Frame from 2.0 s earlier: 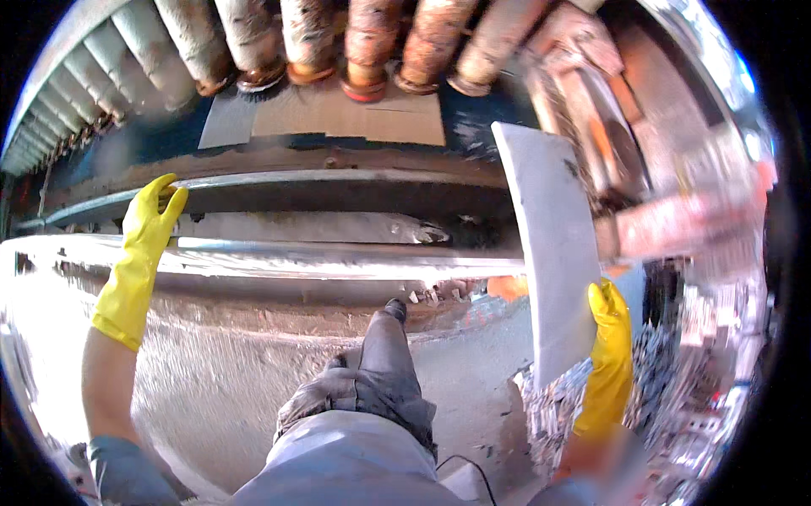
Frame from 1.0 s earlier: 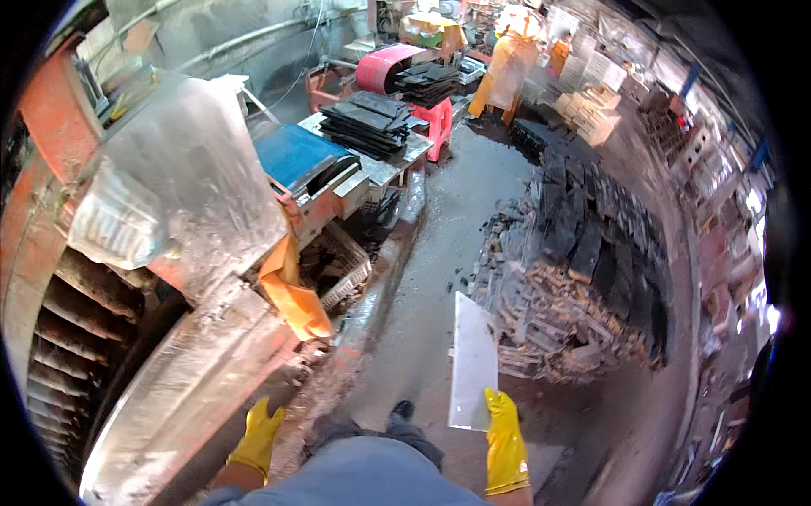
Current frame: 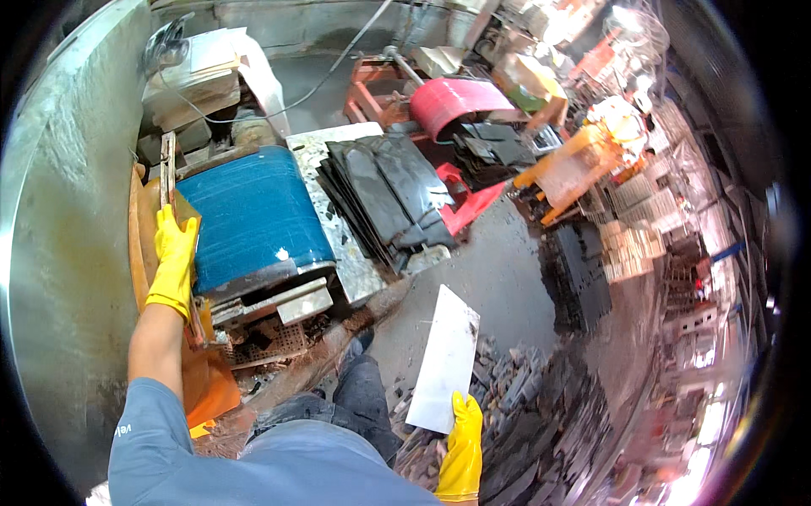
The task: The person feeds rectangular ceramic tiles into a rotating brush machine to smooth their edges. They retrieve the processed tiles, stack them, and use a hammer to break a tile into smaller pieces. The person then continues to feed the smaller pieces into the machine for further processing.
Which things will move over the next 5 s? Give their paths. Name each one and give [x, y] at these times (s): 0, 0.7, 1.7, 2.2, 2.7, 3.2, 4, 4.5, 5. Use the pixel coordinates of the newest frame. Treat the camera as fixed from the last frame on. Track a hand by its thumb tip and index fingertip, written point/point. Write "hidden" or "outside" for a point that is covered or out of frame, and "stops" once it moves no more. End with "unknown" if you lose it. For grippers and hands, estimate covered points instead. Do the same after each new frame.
long white rectangular tile: [445, 358] [226, 82] [200, 50] [200, 50] [200, 50] hidden hidden hidden hidden
left hand: [191, 220]/[170, 204] [178, 228]/[159, 231] [177, 222]/[158, 225] [218, 227]/[189, 213] outside outside outside [89, 480]/[87, 478] unknown
right hand: [454, 395]/[454, 391] [260, 90]/[262, 91] [209, 123]/[214, 101] [337, 295]/[335, 284] [254, 412]/[243, 401] [78, 426]/[63, 412] [54, 407]/[55, 395] [47, 383]/[51, 376] [52, 385]/[58, 379]

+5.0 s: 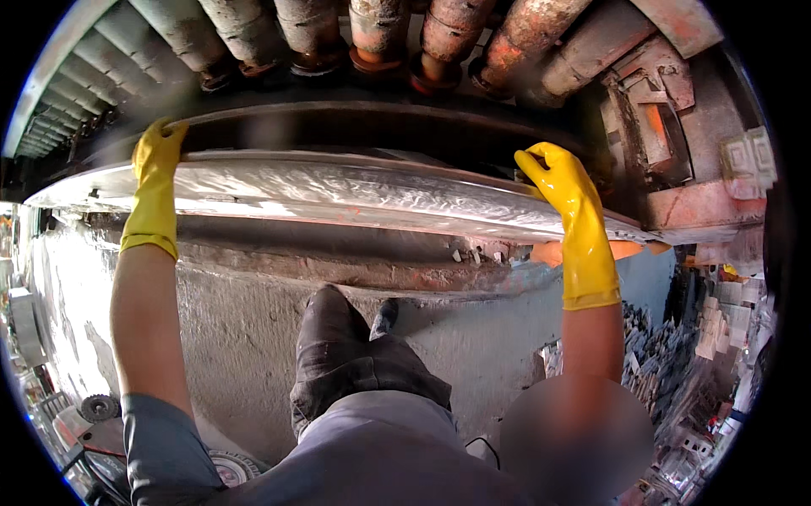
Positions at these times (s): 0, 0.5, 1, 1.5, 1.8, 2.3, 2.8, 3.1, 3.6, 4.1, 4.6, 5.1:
right hand: [518, 155]/[525, 155] [536, 98]/[532, 106] [543, 105]/[542, 114] [537, 119]/[548, 116] [529, 127]/[541, 119] [530, 128]/[541, 121] [531, 128]/[541, 122] [531, 127]/[541, 121] [531, 127]/[542, 121] [530, 126]/[540, 120] stops

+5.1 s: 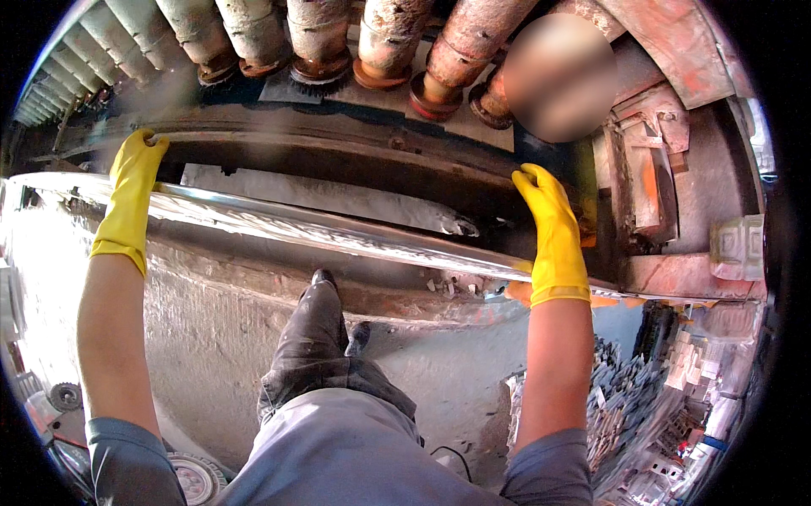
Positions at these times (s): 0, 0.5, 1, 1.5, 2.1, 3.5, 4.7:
left hand: [164, 137]/[148, 132] [171, 137]/[164, 122] [337, 139]/[341, 119] [376, 126]/[371, 108] [393, 110]/[391, 87] [387, 125]/[366, 105] [368, 149]/[347, 126]
right hand: [515, 176]/[526, 167] [507, 174]/[518, 167] [503, 180]/[514, 173] [499, 201]/[508, 192] [494, 230]/[504, 212] [492, 300]/[503, 275] [484, 280]/[497, 256]

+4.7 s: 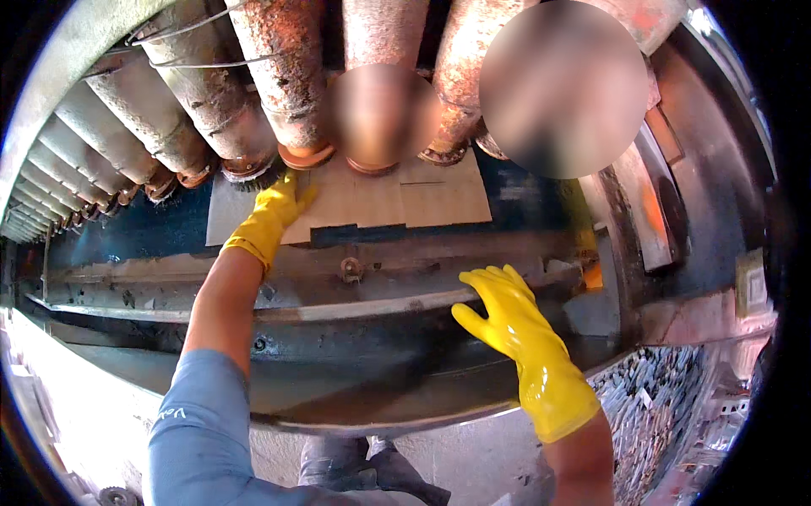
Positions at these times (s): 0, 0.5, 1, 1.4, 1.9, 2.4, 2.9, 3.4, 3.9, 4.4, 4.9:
left hand: [315, 190]/[291, 171] [224, 310]/[221, 263] [206, 273]/[201, 237] [265, 219]/[271, 186] [281, 215]/[284, 188] [292, 221]/[293, 182] [300, 207]/[298, 179] [311, 163]/[314, 153] [333, 120]/[328, 106] [327, 155]/[312, 139] [314, 239]/[299, 194]
right hand: [461, 310]/[472, 276] [451, 277]/[463, 250] [448, 234]/[459, 212] [447, 212]/[457, 194] [449, 226]/[458, 207] [455, 270]/[463, 241] [457, 297]/[464, 264] [466, 348]/[471, 310] [465, 369]/[470, 332] [468, 374]/[471, 341] [467, 374]/[473, 340]

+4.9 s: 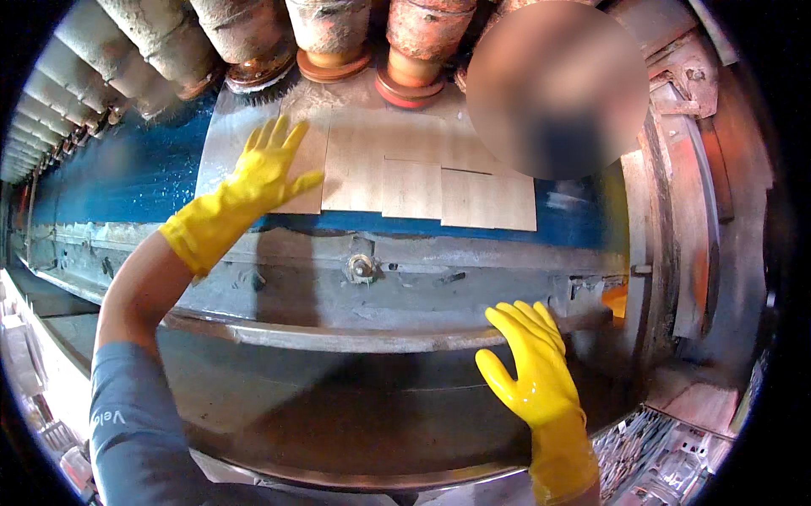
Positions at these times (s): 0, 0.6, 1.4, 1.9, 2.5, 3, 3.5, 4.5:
left hand: [314, 173]/[301, 120] [268, 229]/[262, 162] [95, 343]/[91, 336] [80, 343]/[77, 331] [79, 339]/[75, 329] [80, 339]/[76, 330] [81, 342]/[77, 330] [79, 335]/[77, 322]
right hand: [486, 353]/[498, 312] [482, 342]/[493, 304] [486, 323]/[504, 280] [485, 326]/[511, 279] [477, 331]/[506, 276] [479, 327]/[512, 269] [484, 323]/[514, 268] [479, 320]/[493, 268]

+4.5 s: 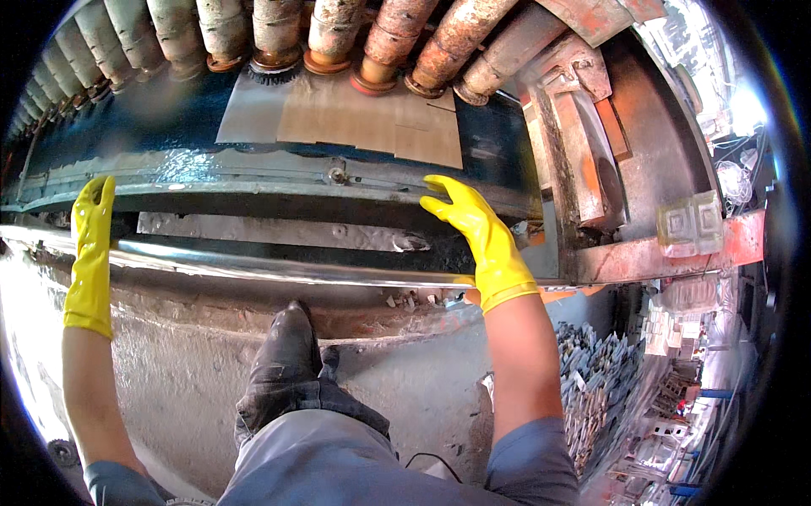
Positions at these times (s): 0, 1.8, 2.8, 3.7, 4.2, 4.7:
small beige tile: [428, 145] [537, 306] [600, 326] [561, 162] [578, 166] [575, 168]
handheld electric tile saw: hidden hidden hidden [567, 48] [567, 48] [593, 76]
left hand: [110, 181]/[106, 179] [283, 255]/[269, 233] [607, 339]/[602, 336] [574, 166]/[570, 163] [583, 165]/[582, 159] [578, 167]/[574, 160]
right hand: [427, 200]/[434, 178] [573, 307]/[555, 307] [606, 369]/[603, 362] [617, 246]/[611, 244] [575, 74]/[569, 70] [609, 76]/[593, 74]

